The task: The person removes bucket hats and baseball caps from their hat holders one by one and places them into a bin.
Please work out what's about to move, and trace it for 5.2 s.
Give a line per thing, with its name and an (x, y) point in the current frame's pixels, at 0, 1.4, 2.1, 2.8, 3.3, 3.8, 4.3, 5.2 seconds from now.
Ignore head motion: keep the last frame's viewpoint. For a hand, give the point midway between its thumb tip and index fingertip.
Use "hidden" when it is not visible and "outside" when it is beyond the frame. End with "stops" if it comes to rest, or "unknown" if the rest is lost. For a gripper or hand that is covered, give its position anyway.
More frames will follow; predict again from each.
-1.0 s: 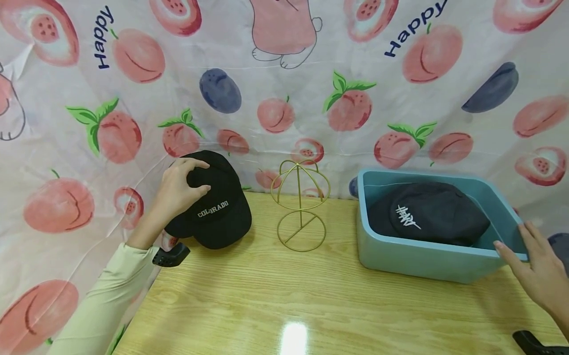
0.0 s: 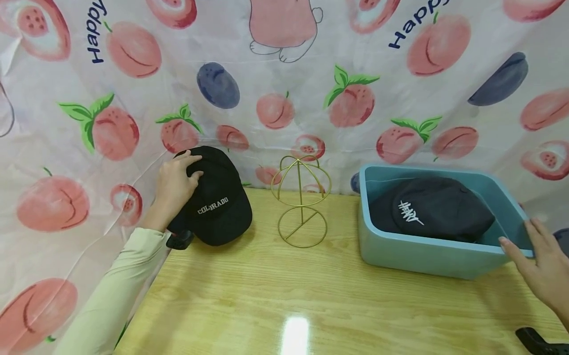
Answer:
black Colorado baseball cap: (213, 193) (213, 189) (217, 177) (229, 177) (246, 187) (273, 199) (309, 208) (356, 201)
left hand: (204, 163) (193, 147) (195, 134) (205, 128) (222, 138) (242, 147) (273, 155) (328, 144)

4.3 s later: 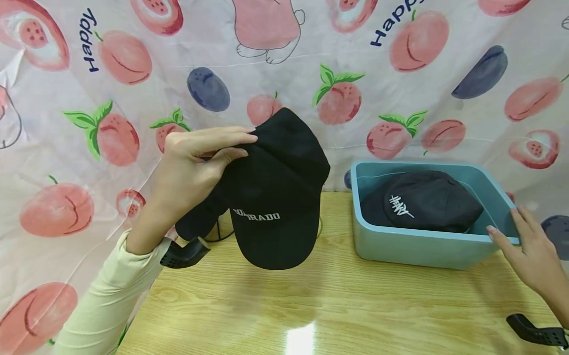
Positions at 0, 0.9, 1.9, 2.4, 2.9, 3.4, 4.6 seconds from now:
black Colorado baseball cap: (274, 187) (320, 182) (353, 178) (366, 172) (381, 169) (401, 165) (443, 160)
left hand: (251, 145) (304, 133) (344, 125) (361, 123) (380, 122) (399, 120) (436, 119)

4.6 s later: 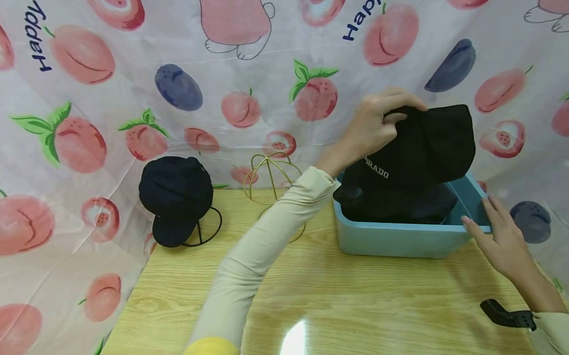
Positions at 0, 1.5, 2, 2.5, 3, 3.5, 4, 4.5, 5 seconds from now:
black Colorado baseball cap: (413, 155) (413, 192) (412, 192) (397, 188) stops
left hand: (407, 113) (423, 167) (419, 169) (405, 171) (392, 171) (372, 168) (351, 169) (327, 172) (304, 178)

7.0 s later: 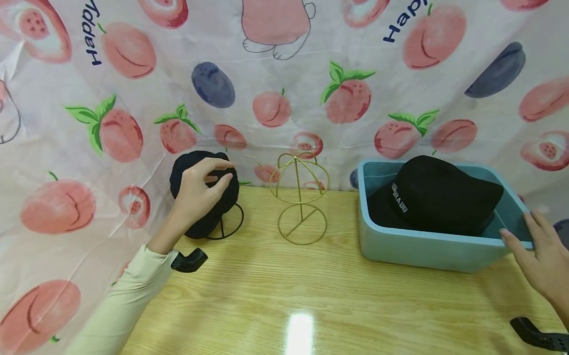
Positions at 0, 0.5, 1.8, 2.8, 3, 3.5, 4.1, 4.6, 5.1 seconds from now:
plain dark navy baseball cap: (203, 189) (203, 189) (210, 189) (189, 182) (183, 184) (169, 178) (157, 179) (171, 181) (186, 182)
left hand: (235, 171) (204, 169) (191, 163) (164, 161) (158, 161) (140, 154) (127, 146) (142, 139) (155, 134)

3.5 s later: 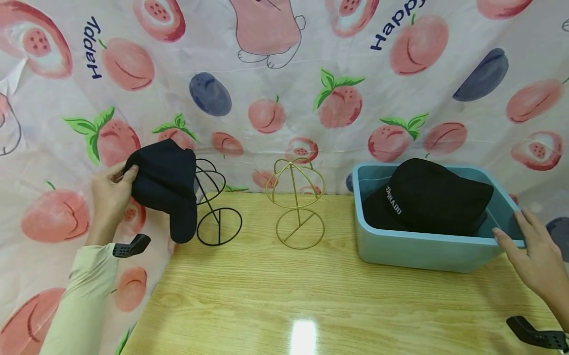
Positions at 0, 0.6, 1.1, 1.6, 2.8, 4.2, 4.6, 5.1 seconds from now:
plain dark navy baseball cap: (166, 183) (154, 184) (166, 185) (179, 184) (234, 192) (346, 159) (370, 157) (396, 153)
left hand: (139, 163) (127, 155) (140, 148) (153, 142) (219, 127) (317, 108) (344, 107) (372, 100)

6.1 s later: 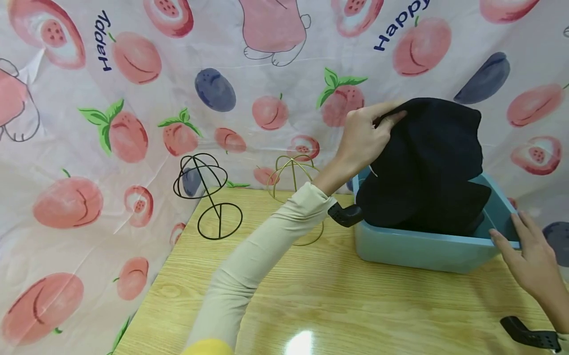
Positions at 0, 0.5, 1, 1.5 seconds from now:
plain dark navy baseball cap: (421, 159) (426, 171) (438, 185) (444, 191)
left hand: (408, 108) (414, 123) (434, 140) (433, 170)

